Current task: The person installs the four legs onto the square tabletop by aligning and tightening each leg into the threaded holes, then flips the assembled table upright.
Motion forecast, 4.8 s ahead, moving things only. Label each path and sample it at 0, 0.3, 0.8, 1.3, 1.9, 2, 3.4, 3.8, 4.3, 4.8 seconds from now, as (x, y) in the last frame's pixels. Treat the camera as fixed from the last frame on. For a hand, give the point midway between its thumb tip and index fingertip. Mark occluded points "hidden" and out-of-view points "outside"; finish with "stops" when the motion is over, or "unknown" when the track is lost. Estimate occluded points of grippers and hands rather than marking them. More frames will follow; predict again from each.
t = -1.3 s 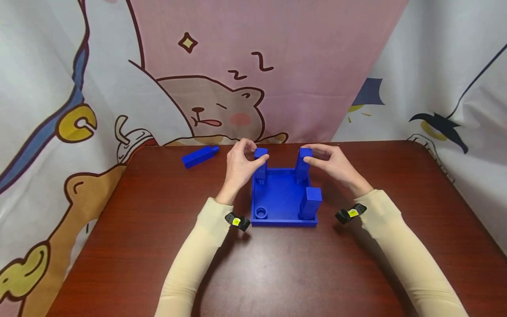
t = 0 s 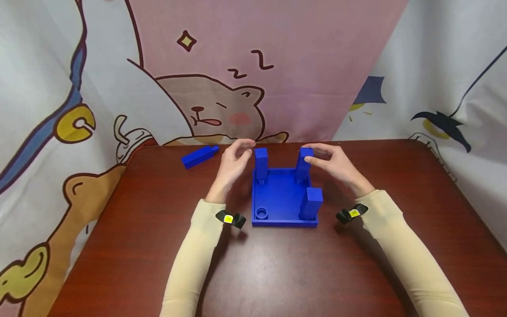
left hand: (260, 147) (263, 151) (267, 152) (270, 149) (263, 148) (266, 150) (270, 151) (270, 152) (257, 149) (220, 148)

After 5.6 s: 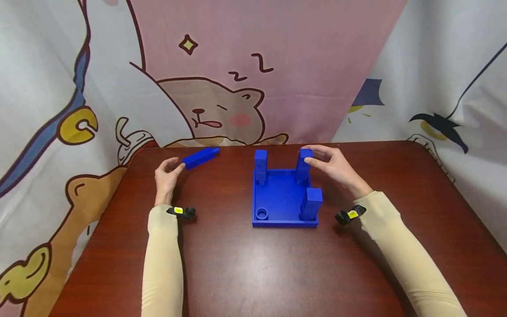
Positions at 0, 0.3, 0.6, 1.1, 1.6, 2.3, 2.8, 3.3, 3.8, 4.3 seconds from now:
blue table leg: (200, 158) (200, 159) (200, 158) (200, 158) (200, 158) (221, 160) (238, 178) (253, 187) (263, 203) (259, 205)
left hand: (186, 161) (190, 162) (191, 162) (192, 161) (193, 156) (216, 151) (241, 166) (260, 176) (276, 196) (270, 197)

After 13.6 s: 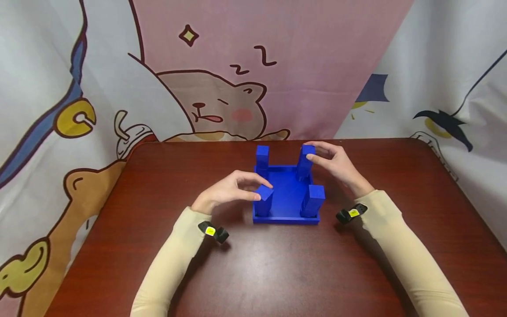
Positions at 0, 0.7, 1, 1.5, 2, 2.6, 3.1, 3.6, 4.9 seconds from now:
blue square tabletop: (285, 195) (285, 195) (285, 195) (285, 195) (285, 195) (285, 195) (285, 195) (288, 194) (283, 176)
blue table leg: (263, 201) (263, 199) (263, 200) (262, 200) (262, 201) (263, 201) (264, 201) (264, 194) (255, 152)
left hand: (273, 193) (272, 189) (270, 190) (270, 194) (270, 193) (271, 194) (272, 196) (271, 184) (254, 177)
right hand: (313, 150) (312, 150) (312, 150) (312, 150) (312, 150) (313, 149) (320, 158) (322, 177) (315, 174)

